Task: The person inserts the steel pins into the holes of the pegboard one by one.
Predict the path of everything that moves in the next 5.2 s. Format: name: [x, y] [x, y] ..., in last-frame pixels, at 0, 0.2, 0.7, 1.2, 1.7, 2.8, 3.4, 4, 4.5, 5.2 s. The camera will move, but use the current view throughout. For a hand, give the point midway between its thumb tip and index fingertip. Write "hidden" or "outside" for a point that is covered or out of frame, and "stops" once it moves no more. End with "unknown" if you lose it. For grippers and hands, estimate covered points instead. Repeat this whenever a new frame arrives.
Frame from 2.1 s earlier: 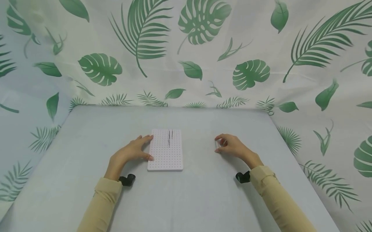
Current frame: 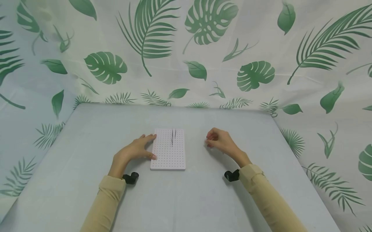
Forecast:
thin steel pin: [206, 140] [204, 139] [198, 137] [191, 136] [184, 135] [176, 134] stops
right hand: [213, 140] [210, 139] [204, 138] [197, 137] [191, 134] [183, 135] [185, 137] [200, 138] [214, 141] [228, 147]

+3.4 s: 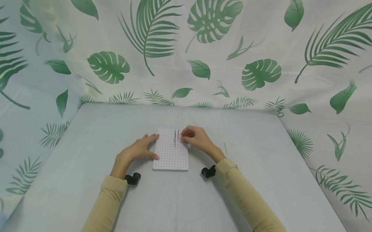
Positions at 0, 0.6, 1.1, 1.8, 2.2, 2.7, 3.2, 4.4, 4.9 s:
thin steel pin: [226, 149] [226, 149] [226, 149] [226, 149] [226, 148] [226, 148] [226, 147] [213, 144] [204, 141]
right hand: [188, 137] [203, 139] [218, 141] [232, 147] [232, 148] [232, 148] [232, 146] [219, 144] [211, 141]

